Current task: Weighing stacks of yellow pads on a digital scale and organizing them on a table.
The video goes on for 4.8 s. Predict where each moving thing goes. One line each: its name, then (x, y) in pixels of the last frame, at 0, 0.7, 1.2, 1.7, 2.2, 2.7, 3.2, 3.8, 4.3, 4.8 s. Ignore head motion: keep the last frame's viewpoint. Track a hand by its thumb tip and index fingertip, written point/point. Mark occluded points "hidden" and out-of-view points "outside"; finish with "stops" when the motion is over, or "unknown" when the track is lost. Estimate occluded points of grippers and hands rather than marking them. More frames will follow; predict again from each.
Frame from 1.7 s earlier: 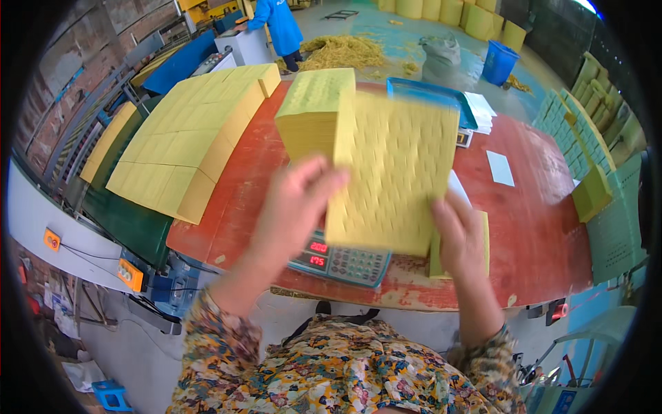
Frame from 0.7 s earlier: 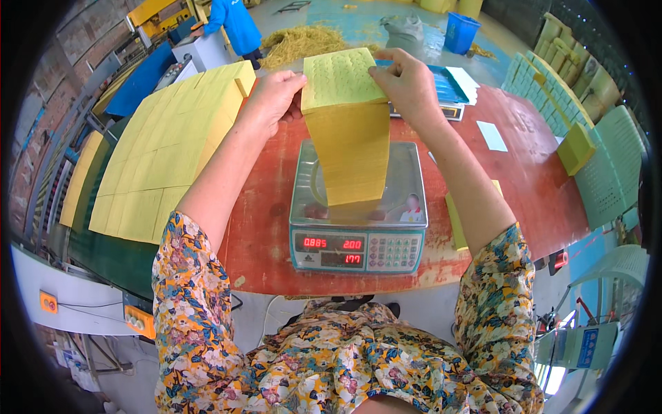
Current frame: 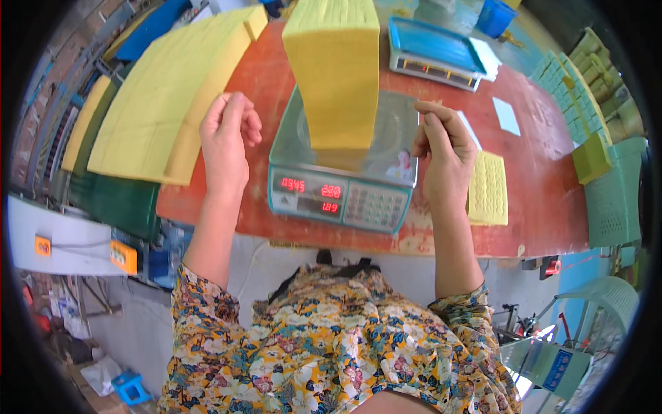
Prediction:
tall yellow paper stack: (335, 72) (335, 72) (337, 65) (345, 104) (346, 123) (541, 157) (567, 178) (580, 174) (586, 158) (585, 158)
left hand: (240, 91)/(252, 106) (248, 124)/(262, 137) (275, 15)/(310, 28) (282, 61)/(314, 74) (262, 61)/(288, 71) (524, 120)/(520, 114) (584, 165)/(570, 167) (576, 188)/(595, 175) (585, 165)/(600, 154) (590, 202)/(604, 187)
right hand: (431, 116)/(420, 107) (435, 166)/(424, 161) (388, 89)/(384, 79) (380, 182)/(386, 160) (363, 190)/(351, 179) (547, 203)/(538, 193) (569, 205)/(563, 203) (554, 202)/(554, 205) (568, 180)/(568, 185) (583, 202)/(583, 192)

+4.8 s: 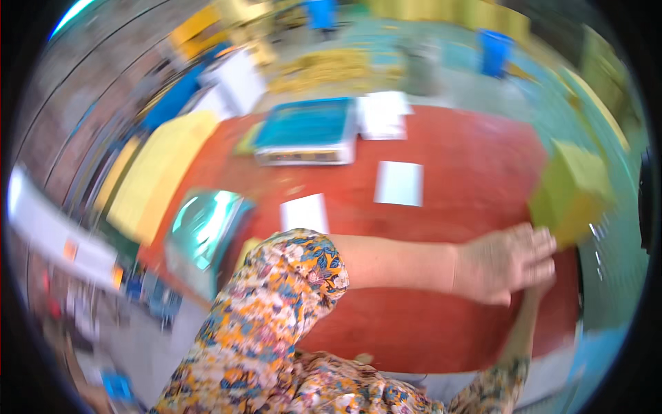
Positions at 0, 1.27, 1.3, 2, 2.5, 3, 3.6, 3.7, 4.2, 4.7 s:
yellow paper stack: hidden (154, 245) (154, 248) (167, 227) (188, 217) stops
yellow paper stack: hidden (159, 205) (159, 205) (159, 205) (159, 205) (163, 207) (151, 260) (150, 265) (147, 270) (140, 196)
left hand: (516, 302)/(556, 266) (149, 246)/(146, 232) (149, 252)/(147, 237) (158, 231)/(170, 225) (158, 221)/(171, 218) (166, 216)/(164, 196) (146, 280)/(148, 274) (148, 281)/(159, 280) (141, 281)/(146, 270) (128, 187)/(142, 184)
right hand: (557, 277)/(559, 260) (161, 282)/(162, 281) (164, 289)/(166, 289) (145, 248)/(149, 227) (181, 230)/(179, 210) (144, 228)/(142, 212) (156, 260)/(162, 245) (155, 265)/(161, 249) (150, 273)/(159, 258) (157, 187)/(168, 192)

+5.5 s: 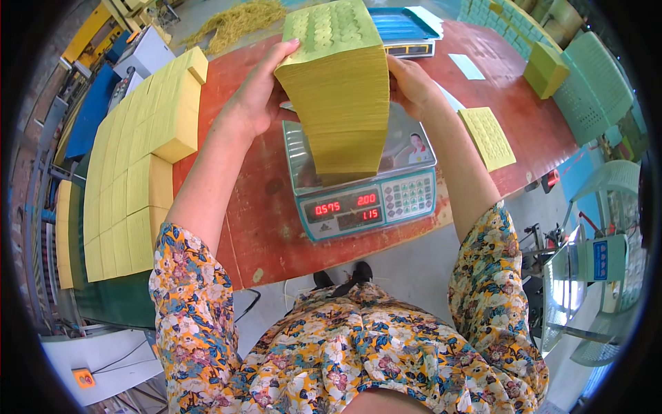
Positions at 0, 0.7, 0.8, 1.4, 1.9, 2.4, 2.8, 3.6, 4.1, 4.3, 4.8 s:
yellow paper stack: (346, 150) (345, 144) (347, 145) (350, 135) stops
thin bunch of yellow sheets: hidden hidden hidden hidden hidden hidden (504, 139) (508, 137) (505, 160) (423, 42) (329, 26)
left hand: (298, 40)/(314, 59) (285, 73)/(307, 72) (297, 81)/(315, 76) (232, 185)/(243, 160) (246, 216)/(250, 188) (291, 190)/(296, 164) (495, 177)/(499, 164) (494, 166)/(496, 163) (468, 173)/(464, 169) (378, 50)/(382, 59) (294, 27)/(286, 44)
right hand: (377, 53)/(368, 70) (393, 74)/(374, 74) (394, 75)/(373, 73) (450, 150)/(430, 132) (450, 173)/(427, 155) (457, 187)/(435, 172) (476, 226)/(458, 216) (521, 194)/(509, 190) (511, 188)/(509, 175) (472, 78)/(460, 59) (367, 19)/(359, 10)

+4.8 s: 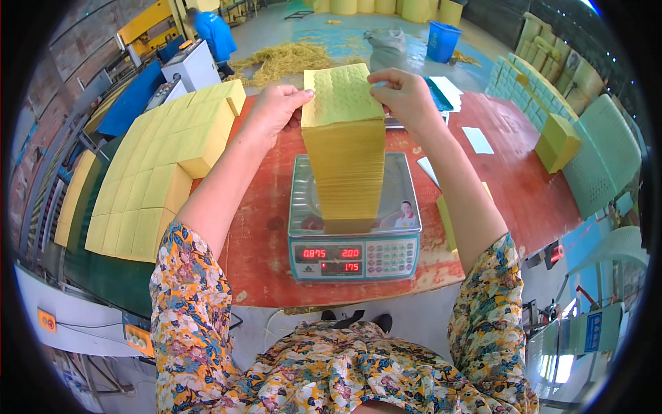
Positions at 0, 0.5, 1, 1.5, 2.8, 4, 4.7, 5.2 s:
thin bunch of yellow sheets: hidden hidden hidden hidden (481, 208) (483, 235) (451, 197) (337, 90)
left hand: (313, 91)/(305, 105) (318, 94)/(308, 112) (215, 183)/(229, 203) (217, 226)/(233, 243) (477, 240)/(482, 230) (473, 262)/(475, 260) (413, 206)/(412, 206) (303, 85)/(298, 95)
right hand: (374, 92)/(371, 82) (383, 100)/(381, 91) (430, 173)/(420, 165) (429, 202)/(420, 196) (497, 281)/(496, 274) (506, 261)/(496, 255) (485, 230)/(485, 216) (372, 94)/(371, 75)

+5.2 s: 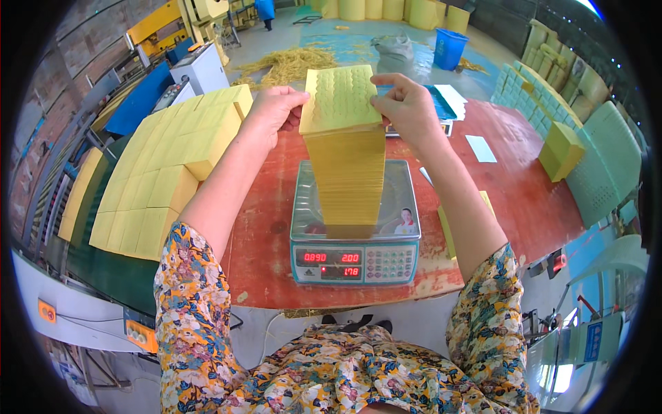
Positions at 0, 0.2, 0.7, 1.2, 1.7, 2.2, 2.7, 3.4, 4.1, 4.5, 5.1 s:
yellow paper stack: (350, 199) (350, 199) (350, 199) (350, 199) (350, 199) (350, 199) (388, 232) (467, 194) (538, 189) (541, 178) (558, 160)
yellow paper stack: (343, 135) (343, 135) (343, 135) (343, 135) (343, 135) (343, 135) (374, 188) (466, 148) (552, 155) (555, 148) (572, 145)
left hand: (308, 93)/(302, 102) (313, 99)/(306, 108) (312, 103)/(308, 115) (232, 184)/(236, 194) (242, 209)/(246, 216) (312, 83)/(320, 109) (353, 152)/(360, 168) (427, 129)/(423, 136) (550, 148)/(541, 156) (552, 137)/(545, 146) (570, 165)/(557, 150)
right hand: (374, 102)/(373, 84) (380, 106)/(378, 91) (384, 112)/(381, 103) (419, 157)/(409, 151) (407, 182)/(398, 180) (403, 153)/(399, 144) (417, 229)/(418, 212) (512, 217)/(495, 210) (554, 193)/(554, 192) (542, 185)/(545, 186) (546, 187)/(547, 183)

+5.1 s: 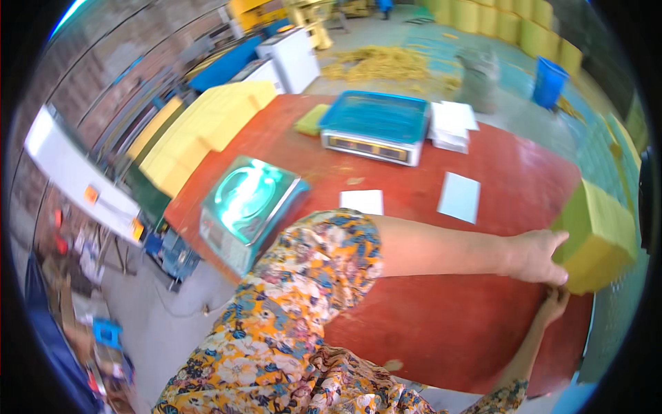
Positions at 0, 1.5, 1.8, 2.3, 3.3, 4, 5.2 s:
yellow paper stack: (206, 138) (206, 138) (209, 133) (203, 155) (165, 220) (181, 190) (208, 181)
yellow paper stack: hidden (226, 112) (239, 112) (240, 131) (196, 186) (196, 186) (195, 203)
left hand: (561, 276)/(559, 235) (223, 131)/(219, 121) (224, 131)/(219, 120) (221, 156)/(215, 139) (175, 233)/(172, 205) (185, 188)/(203, 184) (183, 200)/(208, 189)
right hand: (554, 288)/(559, 282) (209, 132)/(211, 126) (230, 107)/(234, 101) (229, 126)/(236, 118) (197, 257)/(199, 255) (170, 207)/(178, 183) (186, 190)/(194, 171)

